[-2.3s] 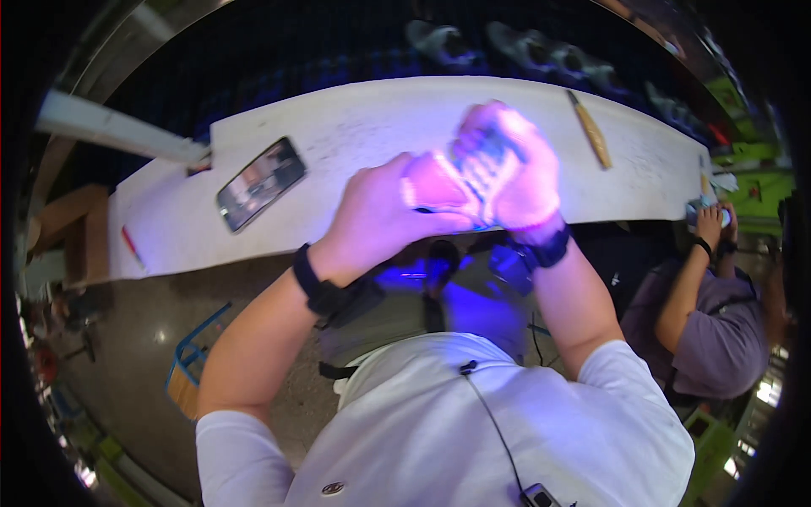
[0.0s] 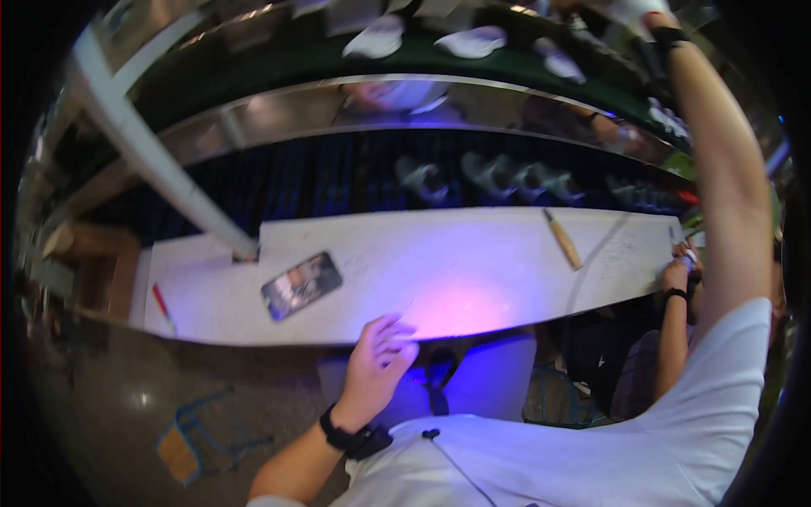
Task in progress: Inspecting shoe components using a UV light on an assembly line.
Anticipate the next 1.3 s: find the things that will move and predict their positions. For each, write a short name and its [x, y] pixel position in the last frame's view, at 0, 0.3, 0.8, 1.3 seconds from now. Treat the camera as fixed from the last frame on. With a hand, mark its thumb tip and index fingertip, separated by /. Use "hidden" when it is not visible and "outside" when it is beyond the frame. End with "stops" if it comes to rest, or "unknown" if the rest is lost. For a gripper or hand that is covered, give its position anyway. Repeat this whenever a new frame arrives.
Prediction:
grey lace-up sneaker: [422, 179] [422, 179] [408, 170] [407, 280]
left hand: [412, 350]/[396, 318] [427, 248]/[409, 222] [424, 178]/[394, 172] [391, 291]/[379, 274]
right hand: outside [448, 51]/[456, 27] [366, 49]/[373, 51] [586, 142]/[563, 108]

